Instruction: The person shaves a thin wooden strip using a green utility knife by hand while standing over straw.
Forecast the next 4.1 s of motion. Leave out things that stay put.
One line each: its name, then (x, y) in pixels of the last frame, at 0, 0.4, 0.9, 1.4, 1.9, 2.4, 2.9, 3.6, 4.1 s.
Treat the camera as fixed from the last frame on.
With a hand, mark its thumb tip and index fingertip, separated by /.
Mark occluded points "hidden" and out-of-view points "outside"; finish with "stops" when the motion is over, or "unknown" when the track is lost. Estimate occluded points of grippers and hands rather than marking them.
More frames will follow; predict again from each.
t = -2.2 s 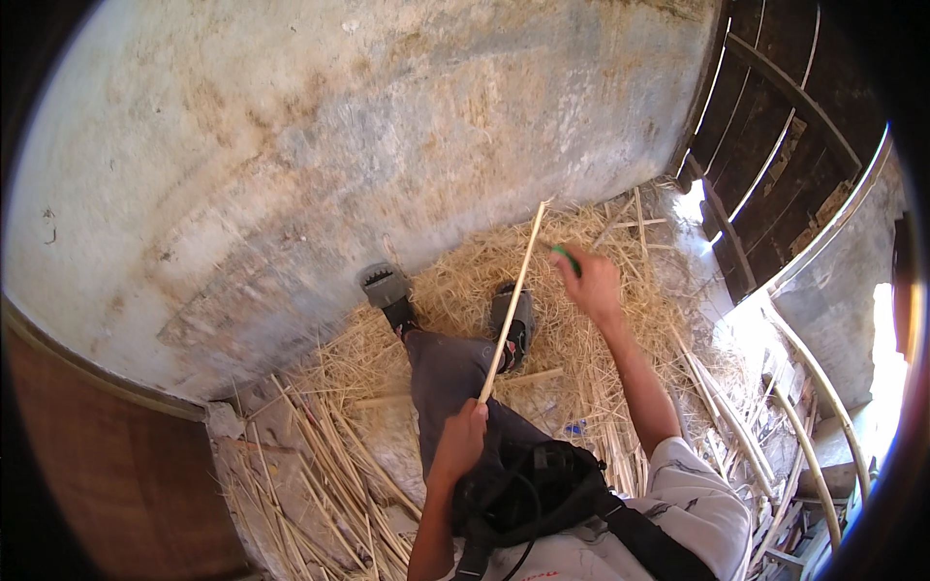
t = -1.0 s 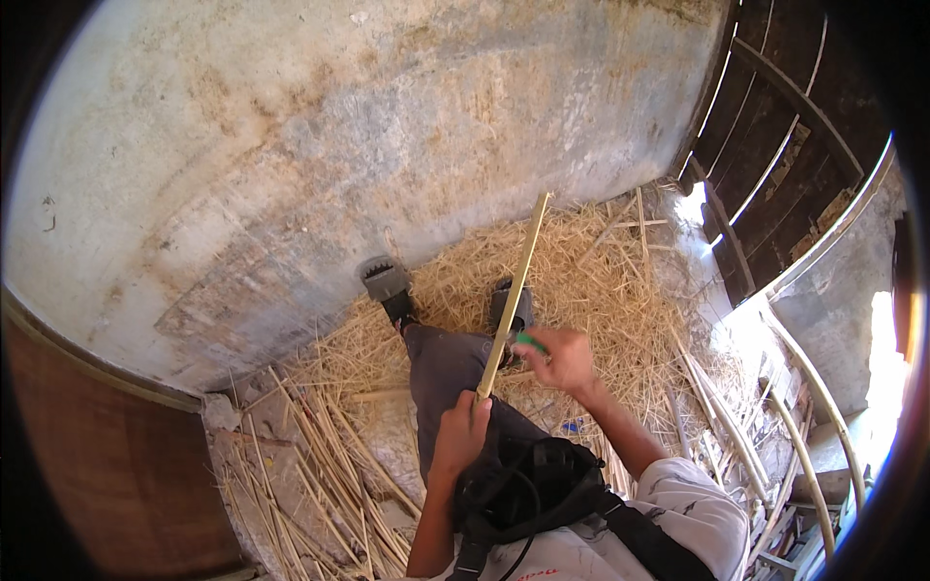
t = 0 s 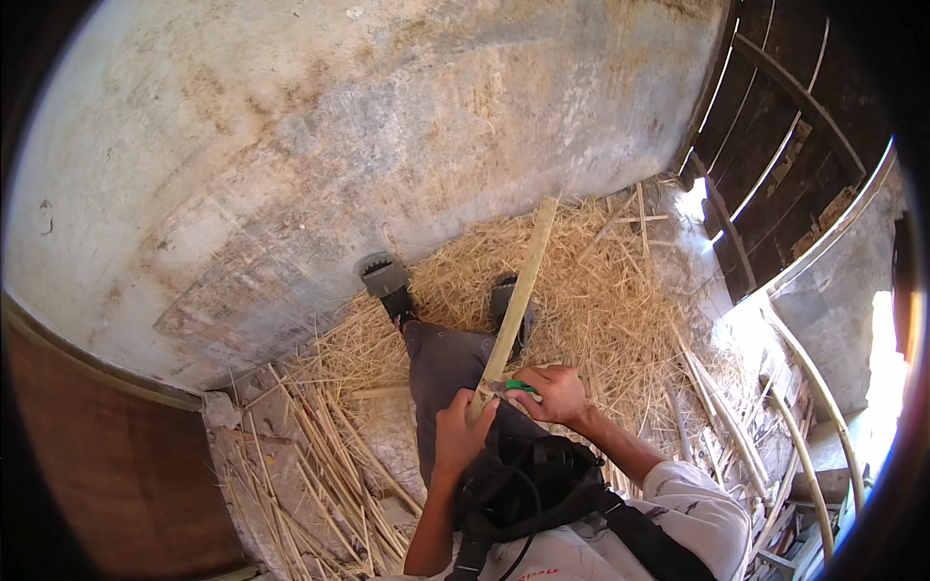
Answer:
long thin bamboo strip: (513, 318) (509, 315) (522, 311) (513, 305) (534, 316) (518, 313) (518, 315) (522, 314) (560, 346)
green utility knife: (517, 386) (531, 331) (560, 311) (518, 378) (582, 249) (569, 314) (553, 290) (605, 238) (535, 292)
left hand: (495, 401)/(480, 402) (493, 400)/(479, 402) (496, 403)/(484, 404) (490, 401)/(480, 404) (497, 408)/(482, 410) (493, 403)/(482, 408) (493, 405)/(481, 407) (492, 403)/(482, 408) (508, 417)/(499, 417)
right hand: (508, 395)/(517, 385) (525, 338)/(533, 329) (549, 314)/(554, 308) (510, 388)/(517, 373) (570, 253)/(576, 251) (553, 318)/(559, 311) (544, 294)/(553, 288) (595, 233)/(594, 238) (532, 303)/(537, 288)

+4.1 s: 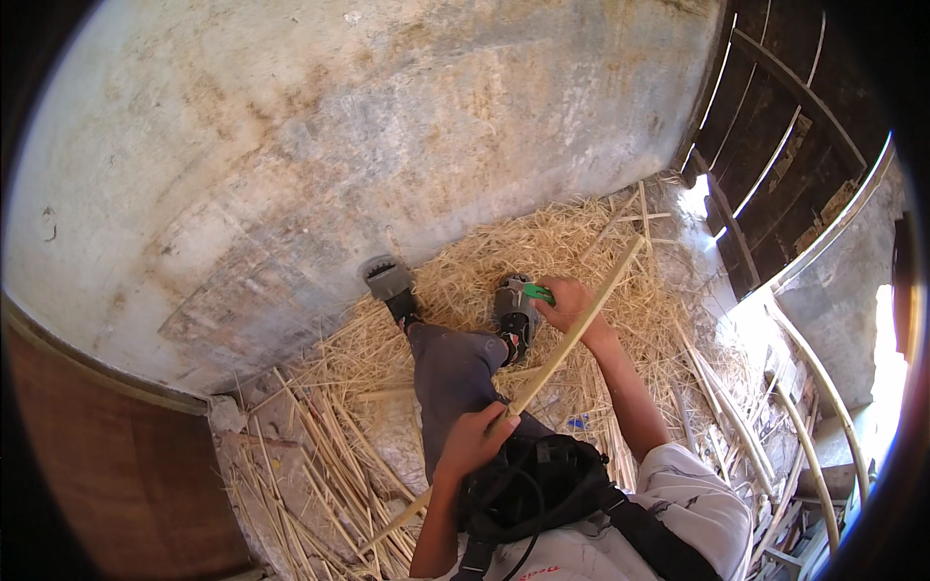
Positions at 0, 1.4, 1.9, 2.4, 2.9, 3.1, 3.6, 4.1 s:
long thin bamboo strip: (564, 346) (511, 304) (505, 301) (503, 304) (499, 302) (496, 298) (490, 293) (515, 308)
green utility knife: (538, 292) (583, 273) (518, 330) (512, 370) (512, 358) (509, 354) (505, 345) (594, 214)
left hand: (513, 417)/(503, 418) (480, 396)/(494, 410) (472, 393)/(491, 408) (479, 395)/(488, 409) (483, 397)/(481, 407) (480, 394)/(479, 405) (478, 389)/(477, 401) (492, 402)/(484, 406)
right hand: (535, 303)/(540, 288) (582, 288)/(586, 261) (528, 345)/(512, 321) (514, 383)/(506, 368) (515, 372)/(508, 356) (512, 368)/(504, 352) (511, 359)/(501, 343) (592, 223)/(592, 212)

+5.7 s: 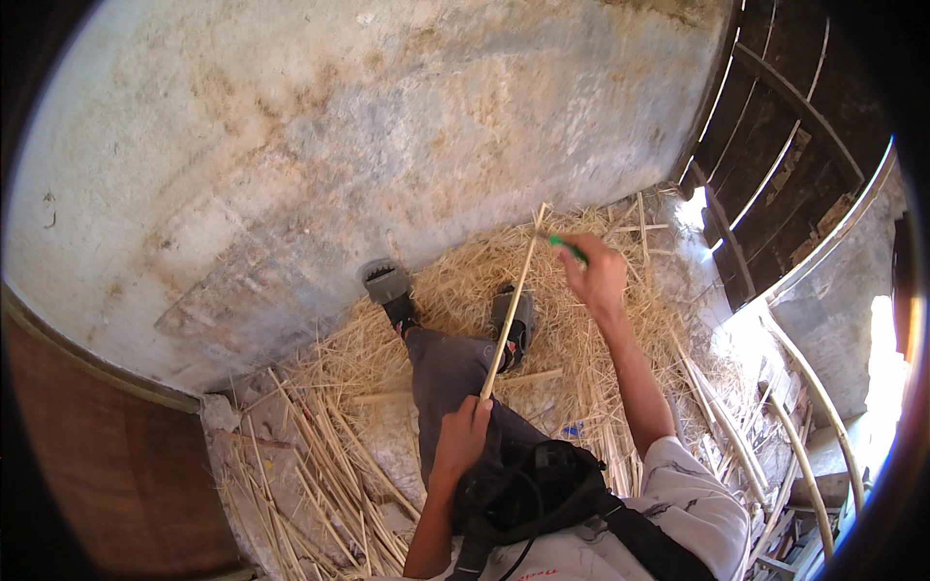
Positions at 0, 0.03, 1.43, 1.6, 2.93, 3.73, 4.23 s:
green utility knife: (562, 244) (572, 233) (520, 370) (521, 367) (578, 266) (638, 224) (582, 283)
right hand: (557, 249)/(563, 241) (564, 238)/(571, 231) (518, 382)/(520, 363) (516, 379)/(521, 360) (576, 270)/(583, 259) (631, 222)/(638, 223) (559, 285)/(558, 280)

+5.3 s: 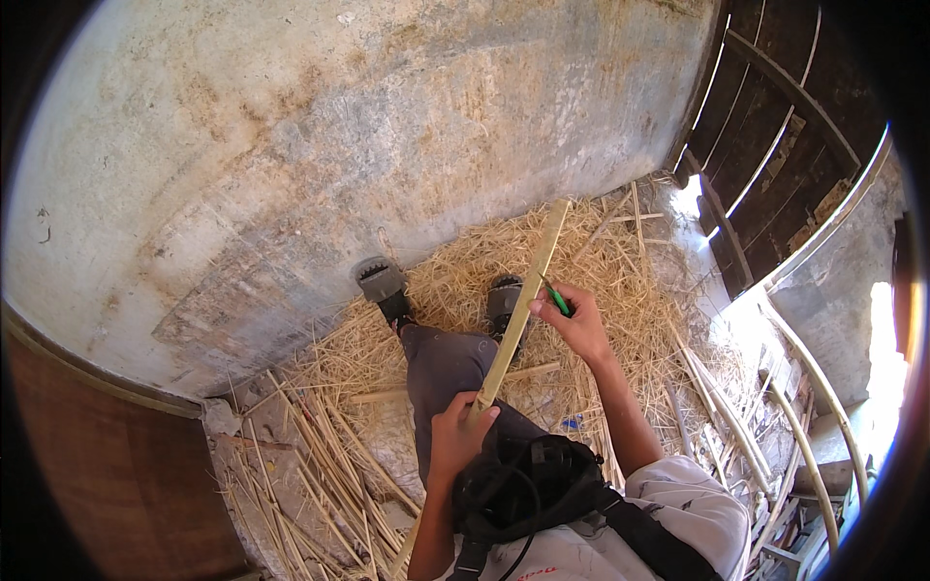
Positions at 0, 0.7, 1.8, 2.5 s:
long thin bamboo strip: (519, 318) (512, 312) (512, 318) (501, 312)
green utility knife: (557, 298) (541, 325) (571, 244) (513, 391)
right hand: (534, 306)/(537, 306) (531, 333)/(530, 318) (566, 248)/(574, 238) (512, 381)/(516, 378)

